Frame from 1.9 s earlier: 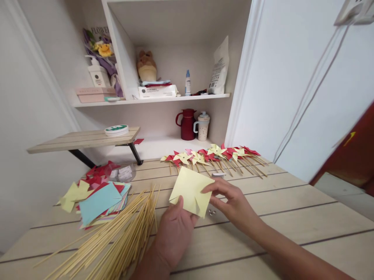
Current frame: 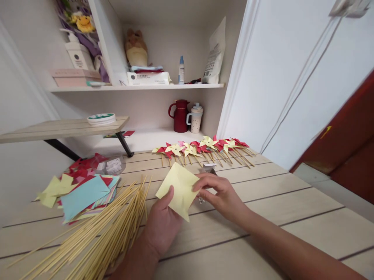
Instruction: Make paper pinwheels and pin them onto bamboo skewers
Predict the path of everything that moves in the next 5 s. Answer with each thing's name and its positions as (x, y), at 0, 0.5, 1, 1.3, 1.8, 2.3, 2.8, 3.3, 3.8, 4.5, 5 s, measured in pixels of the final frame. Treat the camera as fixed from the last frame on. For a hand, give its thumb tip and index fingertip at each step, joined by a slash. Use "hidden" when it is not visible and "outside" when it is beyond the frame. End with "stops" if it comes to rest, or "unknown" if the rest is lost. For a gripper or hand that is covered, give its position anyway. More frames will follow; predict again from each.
yellow paper pinwheel sheet: (179, 190) (176, 186) (172, 185) (174, 186) (178, 187) (177, 188) (179, 188) (181, 188) (182, 188) (183, 189) (191, 195)
left hand: (175, 185)/(183, 174) (169, 183)/(176, 172) (165, 181)/(174, 169) (167, 182)/(177, 170) (170, 182)/(180, 172) (170, 182)/(182, 173) (173, 183)/(186, 176) (177, 185)/(186, 175) (188, 194)/(192, 181) (188, 194)/(189, 191) (194, 201)/(197, 199)
right hand: (197, 190)/(195, 194) (200, 184)/(195, 175) (195, 194)/(185, 188) (194, 194)/(188, 195) (195, 191)/(192, 193) (195, 194)/(187, 192) (194, 196)/(190, 199) (193, 192)/(193, 196) (193, 192)/(194, 198) (193, 192)/(196, 199) (195, 195)/(197, 165)

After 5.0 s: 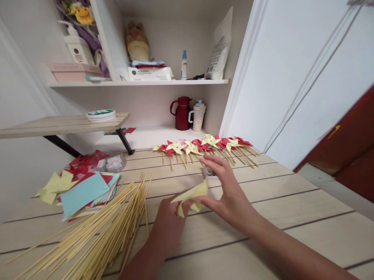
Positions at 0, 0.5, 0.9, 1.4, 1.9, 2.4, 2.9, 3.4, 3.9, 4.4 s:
yellow paper pinwheel sheet: (192, 195) (194, 206) (202, 179) (194, 185) (191, 187) (176, 183) (180, 183) (181, 183) (182, 185) (183, 187)
left hand: (195, 201)/(198, 199) (196, 211)/(196, 188) (183, 187)/(169, 167) (195, 192)/(194, 188) (188, 190)/(189, 192) (173, 184)/(178, 185) (178, 185)/(184, 187) (181, 188)/(185, 192) (179, 185)/(184, 186) (180, 187)/(184, 190)
right hand: (196, 195)/(199, 164) (198, 196)/(195, 198) (204, 179)/(200, 179) (196, 187)/(193, 184) (196, 184)/(193, 187) (196, 200)/(186, 178) (190, 202)/(191, 207) (192, 195)/(196, 201) (199, 189)/(196, 184) (204, 189)/(193, 187)

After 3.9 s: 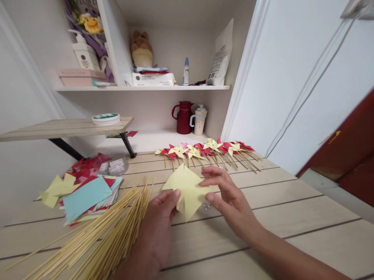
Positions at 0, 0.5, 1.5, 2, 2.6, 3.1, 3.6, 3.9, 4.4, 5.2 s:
left hand: (184, 190)/(188, 191) (185, 192)/(188, 195) (191, 196)/(190, 205) (181, 191)/(185, 193) (185, 192)/(187, 197) (189, 195)/(188, 198) (193, 198)/(193, 202) (196, 200)/(195, 203) (194, 201)/(193, 200) (185, 192)/(185, 193)
right hand: (204, 194)/(200, 188) (208, 194)/(198, 192) (202, 197)/(204, 205) (199, 203)/(193, 194) (196, 202)/(196, 208) (195, 201)/(199, 207) (196, 200)/(200, 206) (195, 200)/(199, 206) (197, 200)/(202, 199) (193, 211)/(190, 209)

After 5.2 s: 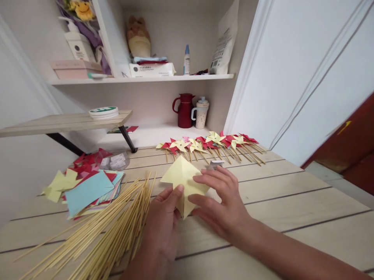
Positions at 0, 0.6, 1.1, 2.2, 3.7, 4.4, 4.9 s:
yellow paper pinwheel sheet: (184, 183) (187, 180) (191, 182) (207, 182) (199, 191) stops
left hand: (188, 185)/(187, 186) (191, 188)/(191, 190) (195, 191)/(195, 196) (186, 188)/(185, 176) (197, 190)/(197, 189) (203, 195)/(202, 195) (199, 192)/(198, 193)
right hand: (196, 205)/(192, 202) (199, 194)/(201, 198) (198, 194)/(202, 199) (205, 188)/(203, 185) (202, 185)/(197, 188) (201, 189)/(200, 193) (201, 190)/(198, 193)

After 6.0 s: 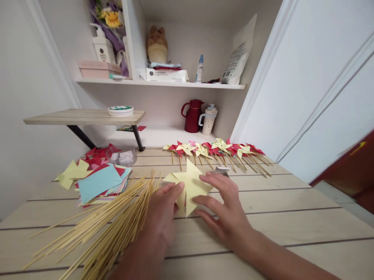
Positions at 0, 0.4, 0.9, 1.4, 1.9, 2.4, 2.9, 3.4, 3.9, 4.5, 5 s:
yellow paper pinwheel sheet: (189, 185) (194, 187) (196, 186) (196, 187) (194, 189) (204, 198) (208, 197) (213, 183) (210, 187) (206, 190) (204, 191)
left hand: (188, 183)/(189, 188) (194, 184)/(195, 190) (197, 185)/(196, 194) (200, 189)/(197, 198) (192, 189)/(194, 196) (197, 195)/(199, 198) (201, 195)/(202, 192) (206, 187)/(207, 187) (211, 194)/(207, 191) (209, 193)/(204, 192) (205, 192)/(201, 195)
right hand: (202, 205)/(196, 203) (206, 198)/(203, 202) (206, 193)/(208, 202) (207, 193)/(209, 201) (205, 196)/(206, 176) (208, 195)/(208, 198) (210, 197)/(212, 200) (215, 185)/(219, 191) (211, 189)/(215, 194) (207, 192)/(208, 195) (206, 193)/(208, 197)

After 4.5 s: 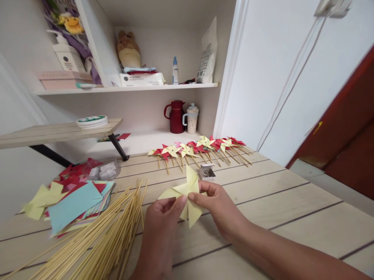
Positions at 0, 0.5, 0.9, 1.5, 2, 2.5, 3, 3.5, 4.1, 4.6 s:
yellow paper pinwheel sheet: (188, 194) (186, 194) (172, 193) (173, 193) (177, 191) (179, 191) (177, 192) (178, 195) (191, 198) (193, 184)
left hand: (190, 196)/(187, 196) (187, 196)/(185, 200) (171, 192)/(174, 196) (174, 193)/(174, 203) (178, 194)/(177, 200) (181, 194)/(180, 200) (179, 194)/(178, 206) (175, 196)/(179, 202) (183, 198)/(186, 198) (192, 198)/(185, 190)
right hand: (188, 196)/(190, 199) (187, 197)/(191, 200) (189, 199)/(185, 179) (187, 203)/(186, 208) (188, 197)/(191, 202) (190, 194)/(193, 201) (187, 197)/(190, 201) (188, 200)/(186, 179) (196, 196)/(194, 200) (196, 187)/(196, 189)

